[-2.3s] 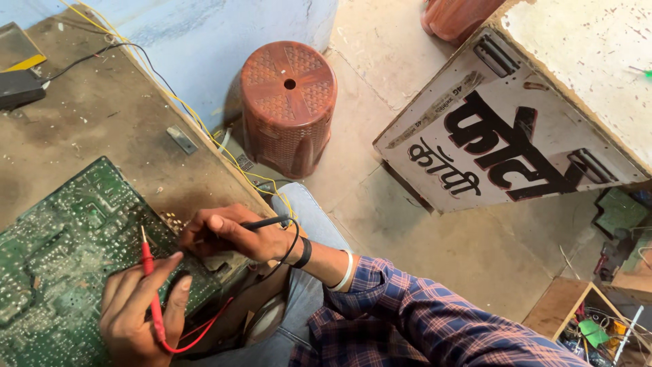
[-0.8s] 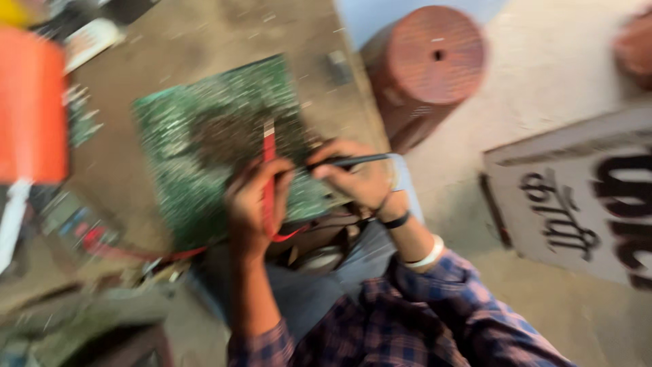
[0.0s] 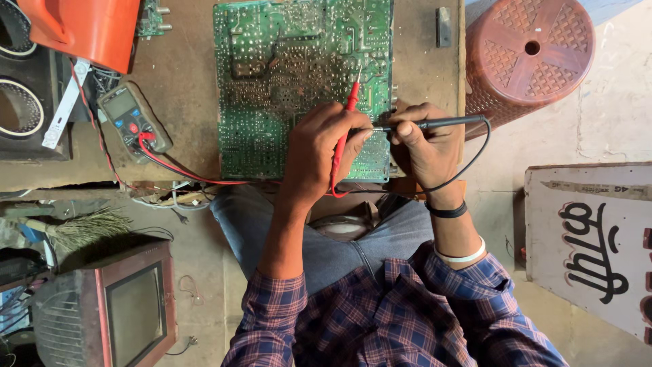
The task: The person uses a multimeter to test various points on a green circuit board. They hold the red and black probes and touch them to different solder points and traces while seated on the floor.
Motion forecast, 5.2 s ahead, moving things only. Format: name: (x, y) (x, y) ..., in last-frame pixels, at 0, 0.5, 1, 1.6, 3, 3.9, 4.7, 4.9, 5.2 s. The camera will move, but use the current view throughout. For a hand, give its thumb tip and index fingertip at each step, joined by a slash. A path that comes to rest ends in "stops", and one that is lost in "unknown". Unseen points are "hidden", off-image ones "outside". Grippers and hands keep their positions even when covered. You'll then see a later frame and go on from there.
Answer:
red multimeter probe: (345, 124) (348, 128) (345, 127) (346, 130) (326, 111) stops
black multimeter probe: (432, 123) (426, 130) (421, 134) (424, 133) (458, 108) (454, 102) (440, 100) stops
left hand: (370, 133)/(364, 124) (374, 139)/(369, 123) (369, 136)/(364, 125) (369, 139)/(363, 129) (344, 112)/(350, 99) (341, 109)/(349, 101) (348, 105)/(350, 96) (349, 106)/(351, 97) (353, 107)/(353, 98)
right hand: (400, 124)/(398, 125) (389, 139)/(394, 125) (387, 142)/(393, 124) (387, 137)/(392, 130) (433, 106)/(413, 105) (426, 105)/(411, 111) (417, 103)/(393, 112) stops

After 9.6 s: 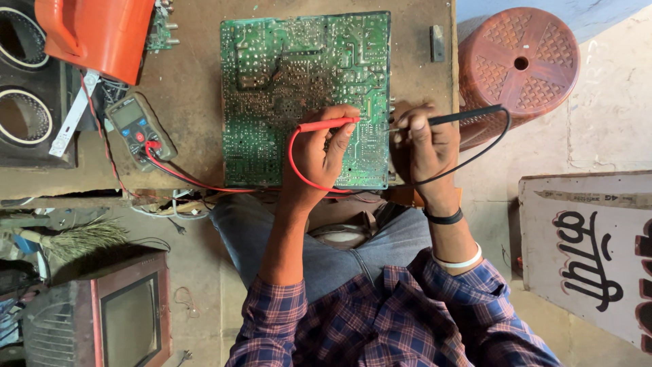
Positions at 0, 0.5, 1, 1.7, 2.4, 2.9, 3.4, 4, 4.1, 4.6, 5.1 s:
right hand: (417, 118)/(402, 126) (417, 118)/(404, 126) (416, 118)/(403, 125) (420, 118)/(406, 128) (419, 120)/(406, 130) (423, 119)/(407, 133) (423, 120)/(407, 134) (416, 126)/(405, 137) (418, 124)/(405, 137) (417, 124)/(404, 140) (418, 125)/(403, 143)

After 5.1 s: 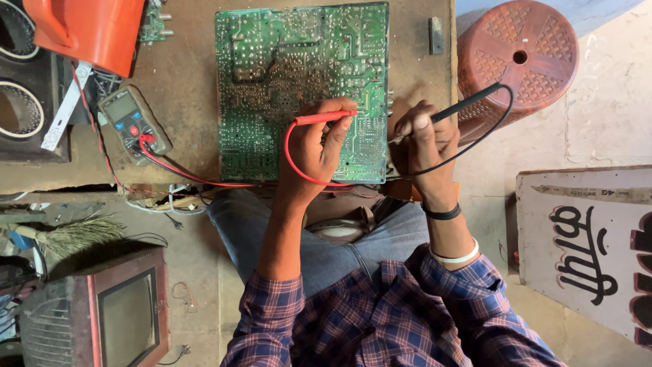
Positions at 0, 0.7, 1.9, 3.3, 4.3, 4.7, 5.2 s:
black multimeter probe: (447, 112) (437, 115) (421, 113) (433, 109) (430, 116) (425, 115) (430, 117)
right hand: (416, 115)/(401, 134) (409, 124)/(398, 142) (401, 128)/(390, 140) (407, 125)/(390, 134) (402, 120)/(387, 135) (400, 121)/(386, 136) (406, 119)/(389, 134)

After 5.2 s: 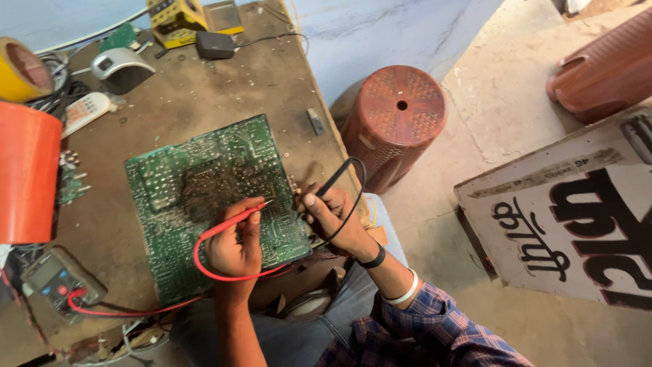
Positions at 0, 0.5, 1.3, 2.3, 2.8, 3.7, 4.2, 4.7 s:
red multimeter probe: (234, 220) (234, 218) (227, 219) (227, 222) (228, 223) (228, 221) (227, 222) (221, 224)
left hand: (257, 211)/(257, 201) (257, 210)/(256, 199) (244, 216)/(245, 204) stops
right hand: (308, 196)/(302, 211) (308, 198)/(303, 213) (301, 191)/(298, 204) (296, 193)/(292, 201) (295, 195)/(292, 203) (295, 193)/(291, 199) (291, 194)/(287, 199) (291, 193)/(286, 199)

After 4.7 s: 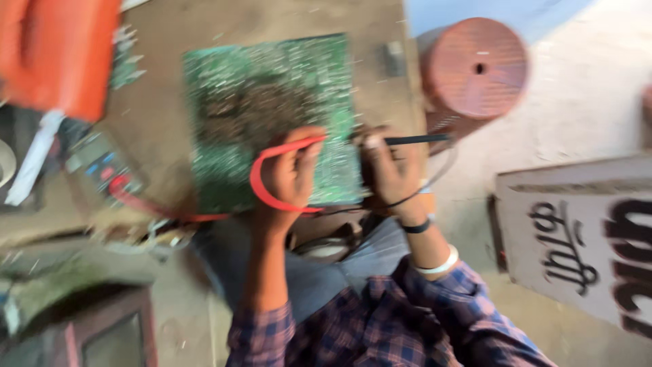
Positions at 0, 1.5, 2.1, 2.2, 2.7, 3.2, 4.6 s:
black multimeter probe: (403, 141) (409, 142) (401, 146) (405, 143) (399, 144) (392, 148) (400, 143)

